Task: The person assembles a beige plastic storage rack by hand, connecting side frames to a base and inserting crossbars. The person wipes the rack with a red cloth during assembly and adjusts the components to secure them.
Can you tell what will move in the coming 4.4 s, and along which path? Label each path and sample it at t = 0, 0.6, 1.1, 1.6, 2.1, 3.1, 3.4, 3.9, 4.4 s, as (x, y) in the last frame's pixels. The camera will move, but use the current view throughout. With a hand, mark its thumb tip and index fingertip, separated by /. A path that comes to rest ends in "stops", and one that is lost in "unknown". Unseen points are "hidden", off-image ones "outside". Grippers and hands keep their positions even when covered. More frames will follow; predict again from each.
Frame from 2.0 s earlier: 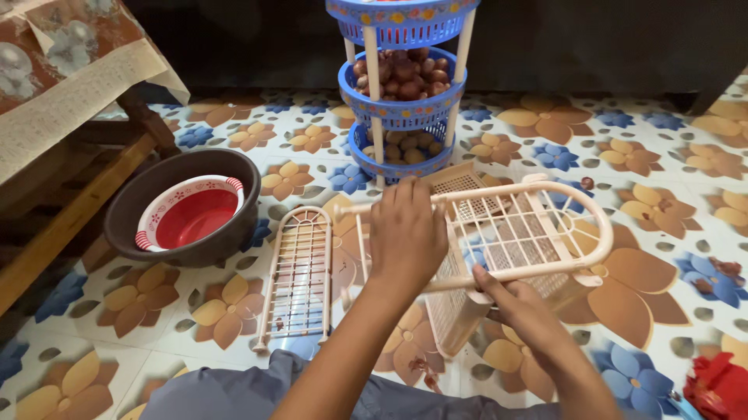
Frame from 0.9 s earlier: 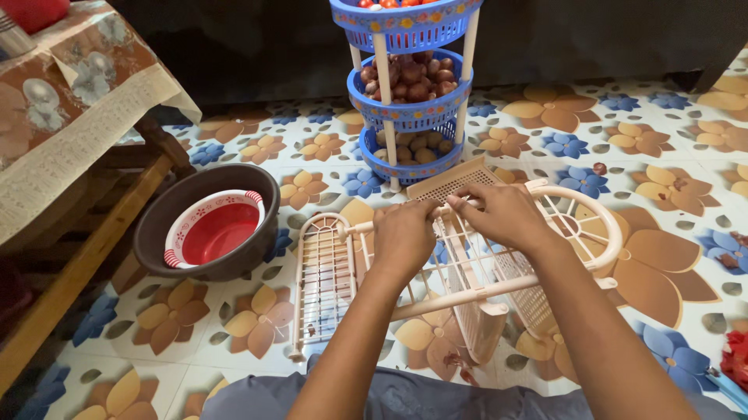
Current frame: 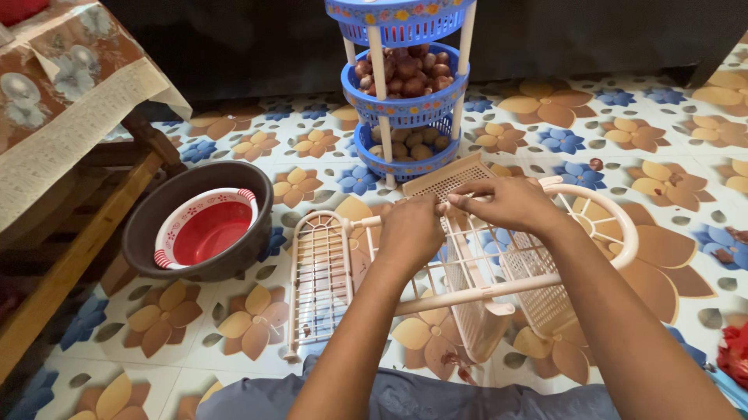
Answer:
beige plastic rack frame with shelves: (497, 257) (501, 255) (506, 258) (507, 258) (510, 254) (574, 204) (588, 188) (592, 184) (585, 215)
beige perforated shelf tray: (450, 187) (450, 187) (450, 187) (450, 187) (450, 187) (450, 187) (460, 183) (457, 194) (423, 224)
left hand: (438, 212)/(437, 213) (443, 211)/(440, 215) (448, 213)/(449, 210) (448, 216)/(446, 215) (402, 245)/(392, 222) (418, 242)/(414, 238) (443, 240)/(440, 225) (433, 255)/(434, 244) (388, 238)/(382, 222)
right hand: (454, 203)/(460, 195) (461, 202)/(466, 194) (472, 202)/(473, 201) (467, 206)/(472, 199) (483, 204)/(489, 194) (510, 225)/(472, 198) (520, 208)/(482, 184) (523, 209)/(486, 185) (493, 234)/(476, 205)

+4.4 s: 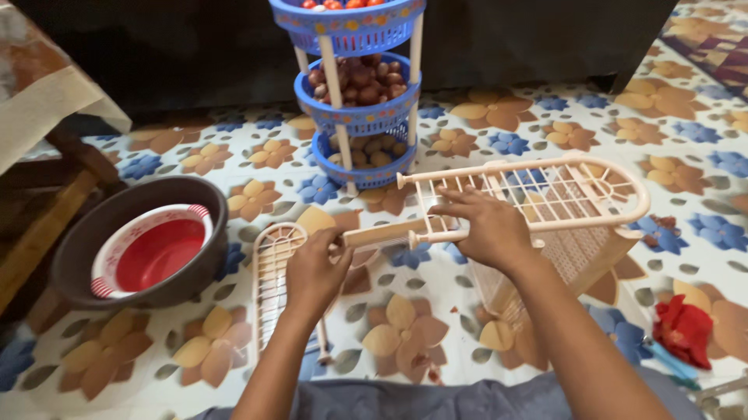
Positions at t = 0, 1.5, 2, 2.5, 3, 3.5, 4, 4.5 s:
beige plastic rack frame with shelves: (532, 213) (531, 255) (540, 255) (543, 253) (555, 251) (544, 252) (519, 247) (558, 259)
beige perforated shelf tray: (386, 237) (367, 316) (377, 309) (370, 320) (348, 327) (334, 317) (339, 316) (301, 304)
left hand: (351, 250)/(343, 234) (373, 297)/(380, 283) (374, 297)/(373, 279) (375, 290)/(361, 275) (360, 269)/(339, 265) (340, 262)/(322, 257) (337, 258)/(319, 257) (341, 283)/(335, 270)
right hand: (451, 237)/(433, 210) (447, 264)/(432, 237) (445, 267)/(433, 235) (445, 258)/(427, 229) (470, 254)/(446, 221) (460, 276)/(434, 246) (418, 279)/(398, 255) (464, 264)/(446, 228)

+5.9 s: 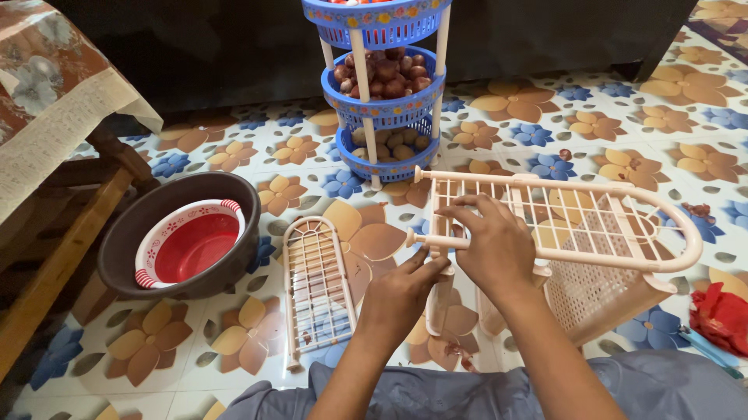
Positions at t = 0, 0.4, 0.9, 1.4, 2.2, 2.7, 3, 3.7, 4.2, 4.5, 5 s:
left hand: (436, 275)/(445, 258) (436, 272)/(440, 257) (432, 271)/(436, 256) (431, 269)/(436, 254) (431, 270)/(436, 256) (437, 271)/(439, 253) (437, 271)/(436, 255) (433, 275)/(414, 225) (415, 264)/(410, 229) (410, 261)/(406, 228) (412, 258)/(406, 229)
right hand: (458, 241)/(443, 213) (464, 241)/(447, 214) (468, 240)/(450, 215) (470, 237)/(451, 214) (468, 237)/(448, 213) (467, 240)/(449, 215) (470, 241)/(448, 214) (435, 278)/(428, 224) (432, 277)/(426, 234) stops

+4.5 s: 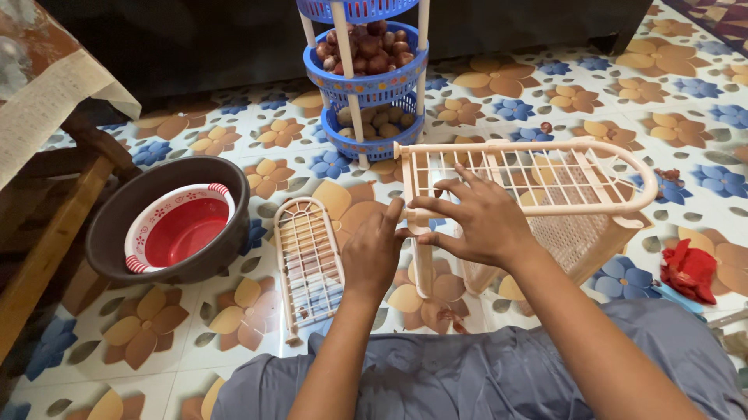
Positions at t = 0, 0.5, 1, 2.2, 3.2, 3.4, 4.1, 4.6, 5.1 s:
beige plastic rack frame with shelves: (532, 195) (534, 198) (532, 197) (521, 220) (517, 223) (517, 222) (524, 218) (524, 222) (521, 224)
beige perforated shelf tray: (420, 228) (422, 229) (422, 230) (417, 269) (419, 278) (420, 276) (428, 274) stops
left hand: (403, 232)/(397, 198) (404, 228)/(398, 200) (403, 227)/(396, 200) (385, 206)/(378, 183) (376, 205)/(385, 198) (376, 206)/(376, 202) (382, 205)/(395, 222) (377, 203)/(388, 234) (375, 203)/(382, 244)
right hand: (418, 244)/(414, 204) (420, 242)/(417, 205) (421, 240)/(417, 203) (437, 199)/(448, 197) (382, 198)/(398, 200) (385, 197)/(398, 200) (393, 198)/(408, 197) (394, 205)/(401, 201) (389, 207)/(399, 201)

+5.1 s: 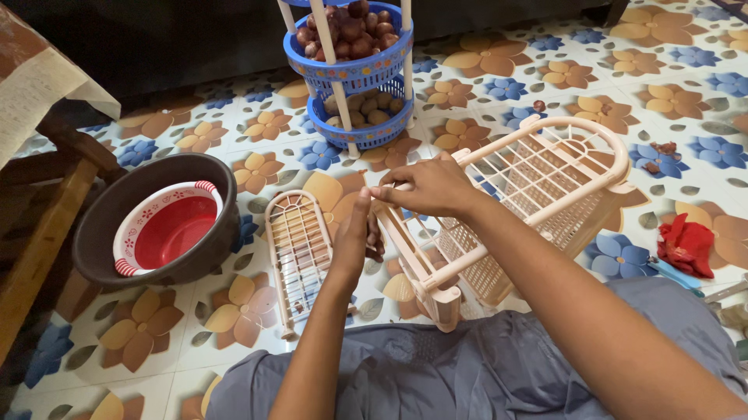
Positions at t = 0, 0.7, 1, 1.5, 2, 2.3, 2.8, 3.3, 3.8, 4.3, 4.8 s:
beige plastic rack frame with shelves: (512, 208) (507, 206) (509, 205) (483, 220) (472, 210) (462, 194) (442, 170) (449, 163) (448, 165) (418, 157) (391, 154)
beige perforated shelf tray: (417, 262) (415, 264) (414, 263) (399, 273) (386, 276) (389, 274) (396, 256) (449, 237) (439, 243) (475, 198) (468, 191)
left hand: (360, 193)/(370, 235) (360, 197)/(378, 227) (359, 198)/(374, 222) (351, 192)/(367, 204) (331, 196)/(345, 208) (321, 194)/(336, 200) (317, 194)/(329, 191) (326, 193)/(339, 190) (323, 193)/(342, 191) (300, 180)/(336, 175) (297, 181)/(331, 175)
right hand: (375, 197)/(387, 190) (375, 201)/(383, 187) (382, 186)/(382, 178) (530, 159)/(567, 130) (568, 154)/(563, 149) (569, 128)/(565, 126) (559, 80)/(562, 72) (427, 154)/(429, 122) (422, 167)/(420, 132) (380, 177)/(371, 148) (346, 204)/(327, 176)

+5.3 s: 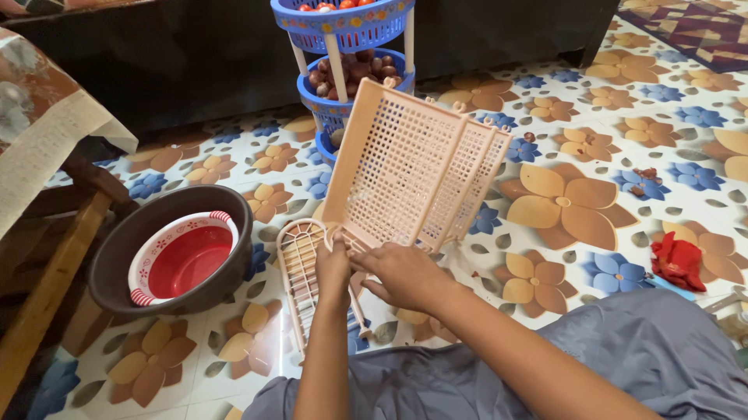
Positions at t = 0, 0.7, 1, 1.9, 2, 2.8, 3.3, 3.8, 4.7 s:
beige plastic rack frame with shelves: (403, 187) (440, 205) (448, 217) (465, 188) (466, 184) (473, 188) (462, 199) (462, 206) (454, 213)
beige perforated shelf tray: (482, 181) (505, 155) (497, 161) (505, 126) (510, 125) (534, 149) (527, 159) (531, 171) (519, 176)
left hand: (337, 232)/(345, 228) (371, 278)/(364, 265) (368, 247)/(368, 245) (431, 205)/(397, 210) (428, 203)/(400, 207) (411, 199)/(387, 208) (402, 213)/(380, 219) (394, 195)/(371, 205) (393, 203)/(367, 168)
right hand: (364, 283)/(353, 258) (436, 242)/(454, 188) (415, 274)/(424, 223) (538, 140)/(534, 118) (544, 139)/(540, 120) (562, 171)/(571, 163) (552, 174)/(559, 169) (532, 149)/(541, 131) (521, 166)/(517, 133)

